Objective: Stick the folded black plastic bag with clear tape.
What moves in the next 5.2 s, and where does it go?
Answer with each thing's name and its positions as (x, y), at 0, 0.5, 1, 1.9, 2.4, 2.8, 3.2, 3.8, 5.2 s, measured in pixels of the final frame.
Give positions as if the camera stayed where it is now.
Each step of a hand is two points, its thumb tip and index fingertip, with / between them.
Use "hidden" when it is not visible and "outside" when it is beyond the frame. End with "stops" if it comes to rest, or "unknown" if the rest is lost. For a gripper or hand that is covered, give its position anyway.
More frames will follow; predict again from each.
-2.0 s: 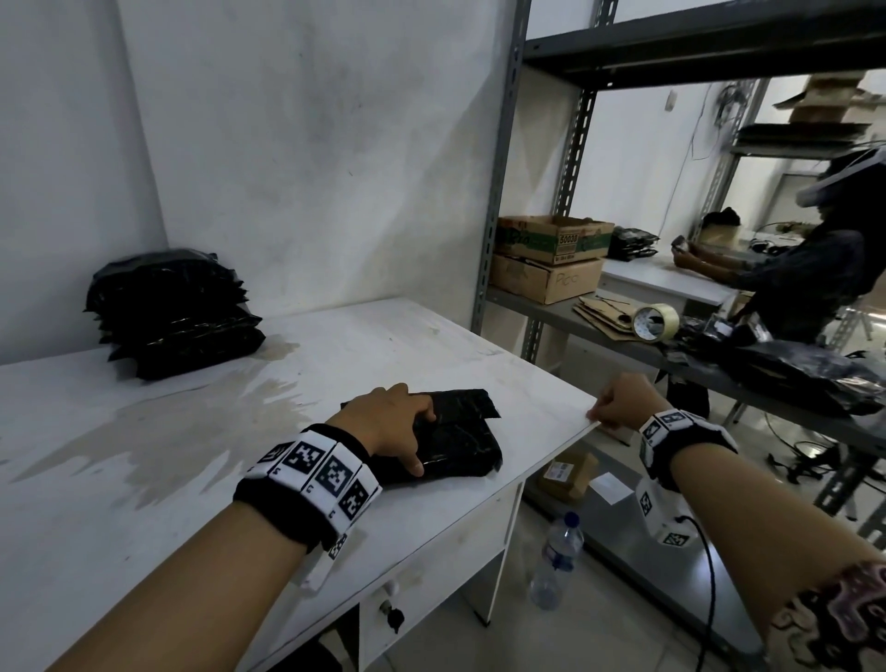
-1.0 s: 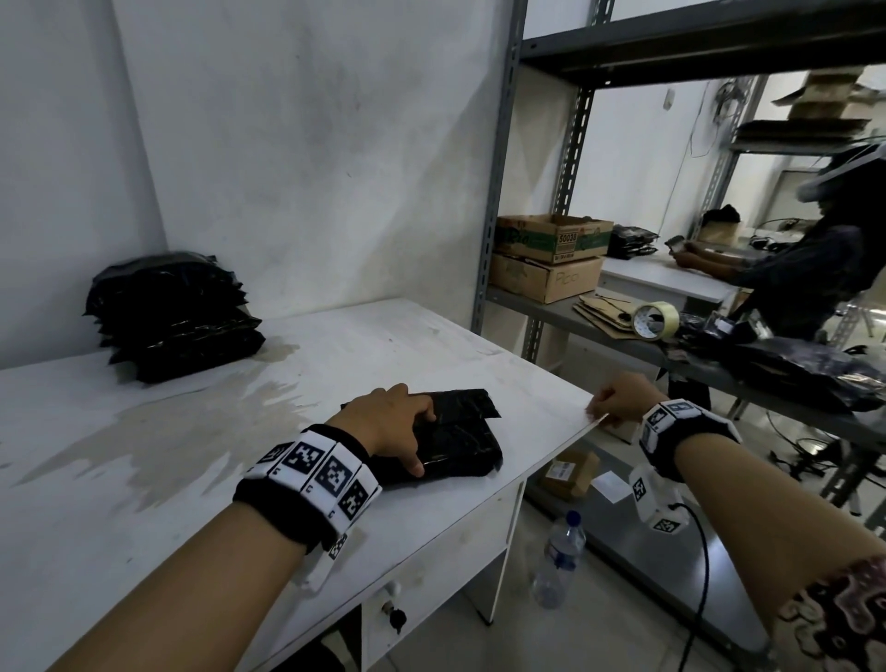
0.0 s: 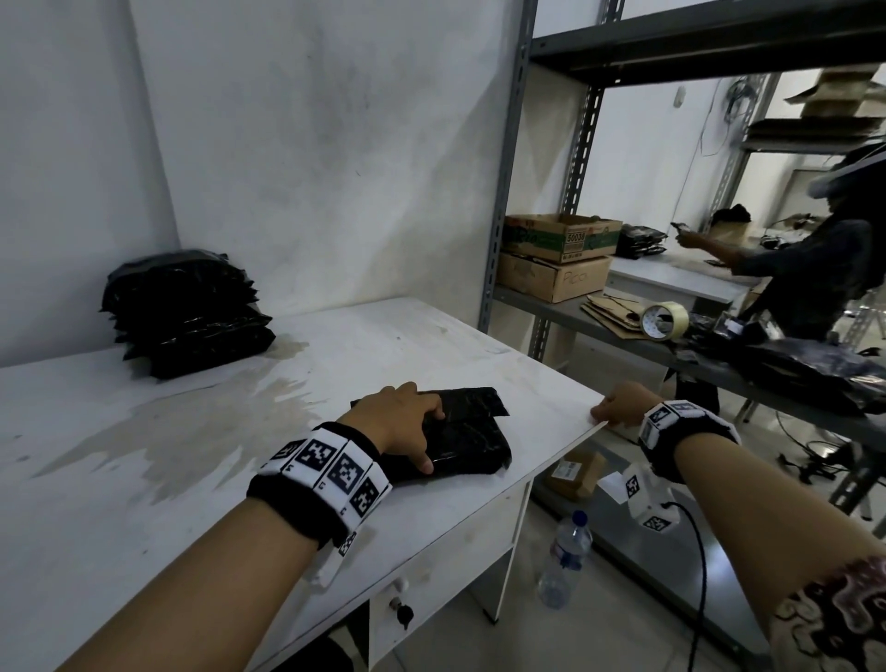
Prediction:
left hand: (432, 471)/(442, 417) (432, 471)/(442, 416) (431, 471)/(441, 416) (431, 471)/(441, 417) (432, 471)/(440, 418) (432, 471)/(442, 416) (431, 468)/(442, 415) (425, 444)/(434, 398) (424, 444)/(436, 396)
right hand: (592, 415)/(606, 424) (595, 415)/(609, 421) (598, 416)/(609, 424) (585, 412)/(606, 415) (591, 418)/(602, 421) (596, 420)/(606, 416) (556, 405)/(556, 402) (522, 383)/(513, 372) (515, 357)/(511, 358)

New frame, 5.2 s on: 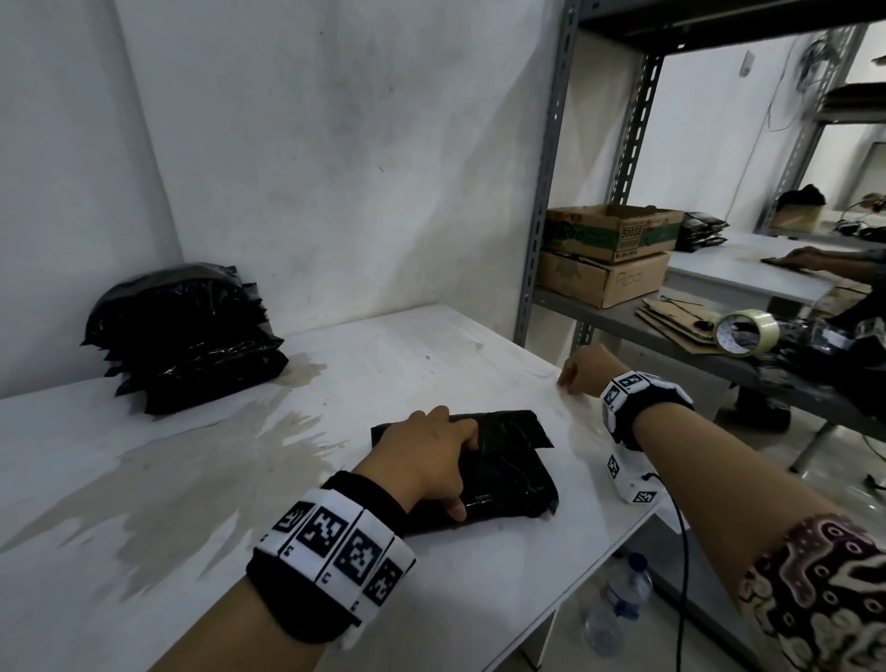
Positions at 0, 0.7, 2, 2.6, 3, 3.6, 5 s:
right hand: (567, 383)/(561, 383) (560, 390)/(577, 384) (541, 400)/(569, 391) (542, 399)/(569, 392) (539, 388)/(575, 391) (557, 403)/(585, 396) (557, 405)/(579, 393)

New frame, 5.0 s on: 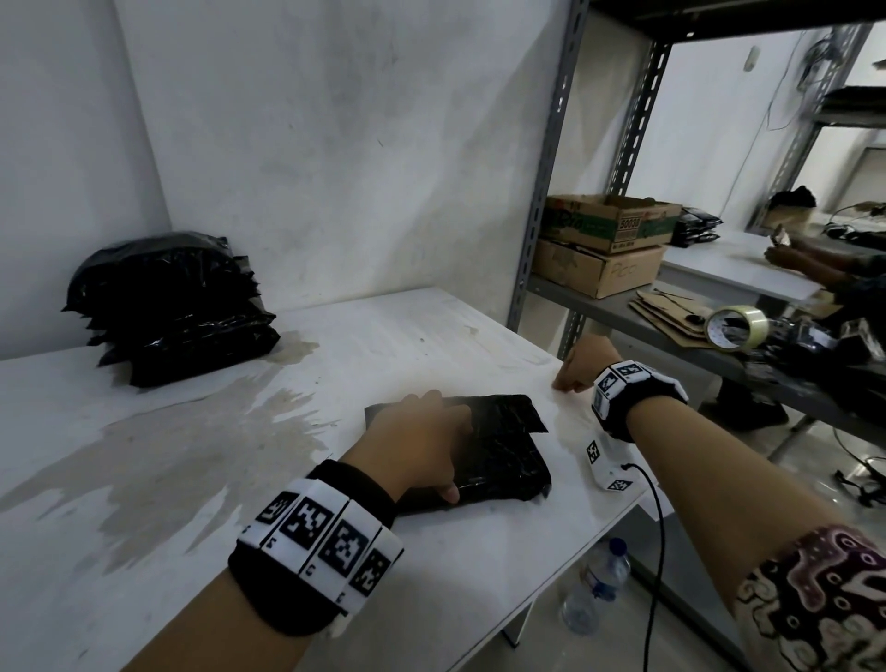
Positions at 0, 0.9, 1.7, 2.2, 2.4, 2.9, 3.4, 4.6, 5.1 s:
right hand: (550, 392)/(572, 381) (546, 401)/(557, 391) (554, 387)/(551, 378) (551, 389)/(550, 377) (551, 390)/(552, 380) (552, 389)/(552, 379) (553, 386)/(537, 380) (556, 384)/(565, 382) (557, 383)/(566, 379)

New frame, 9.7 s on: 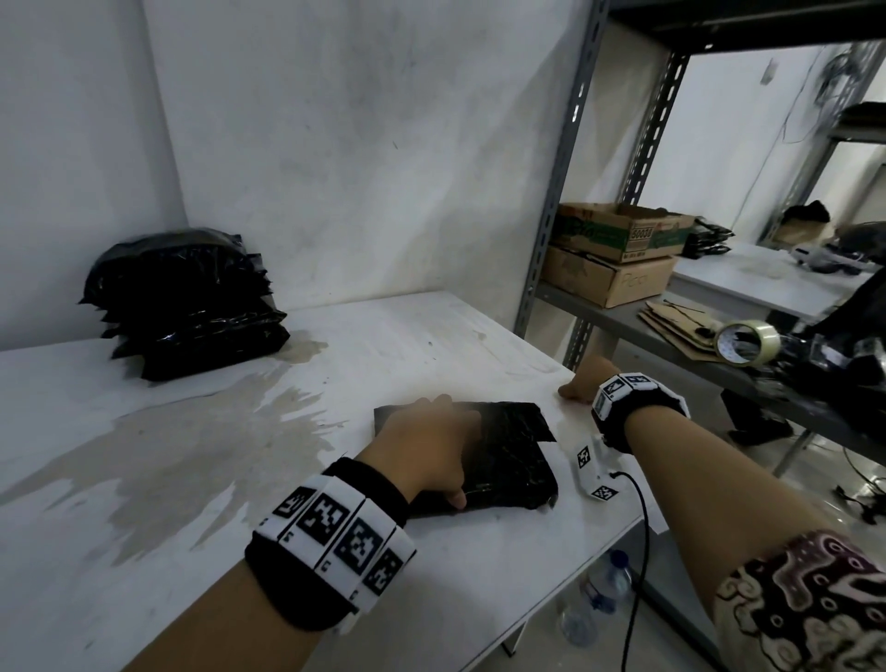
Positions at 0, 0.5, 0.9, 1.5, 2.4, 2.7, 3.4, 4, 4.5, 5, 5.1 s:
right hand: (557, 388)/(584, 395) (562, 389)/(576, 391) (563, 388)/(577, 378) (556, 385)/(573, 392) (550, 391)/(570, 397) (557, 388)/(570, 389) (560, 395)/(573, 395) (556, 393)/(557, 383) (554, 393)/(554, 378) (575, 386)/(579, 390) (571, 395)/(580, 396)

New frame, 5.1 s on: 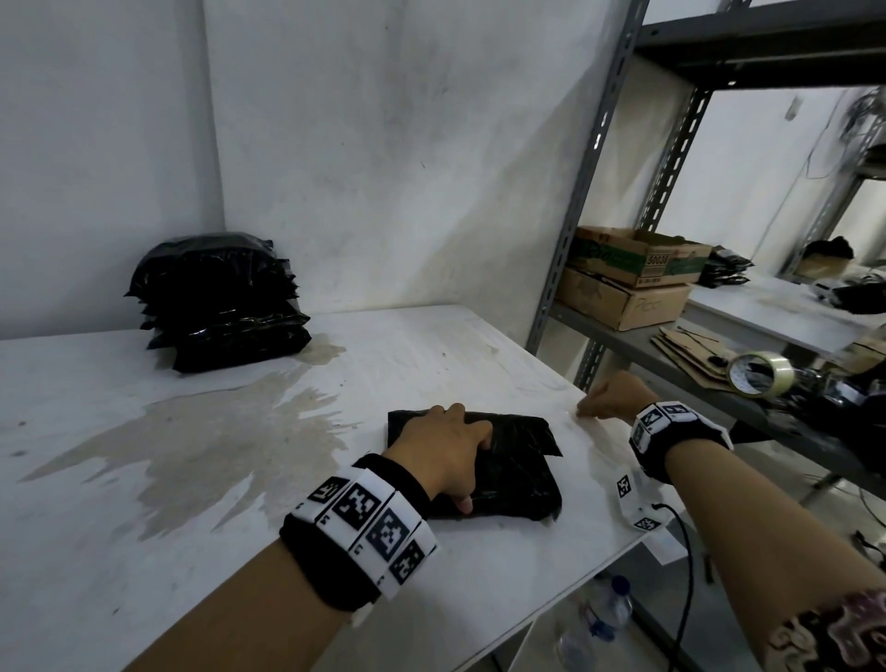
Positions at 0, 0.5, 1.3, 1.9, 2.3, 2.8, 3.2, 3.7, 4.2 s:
right hand: (579, 413)/(588, 415) (581, 412)/(581, 412) (588, 428)/(593, 425) (586, 416)/(599, 422) (582, 425)/(602, 430) (596, 404)/(607, 412) (601, 433)/(611, 437) (614, 443)/(623, 440) (614, 438)/(622, 435)

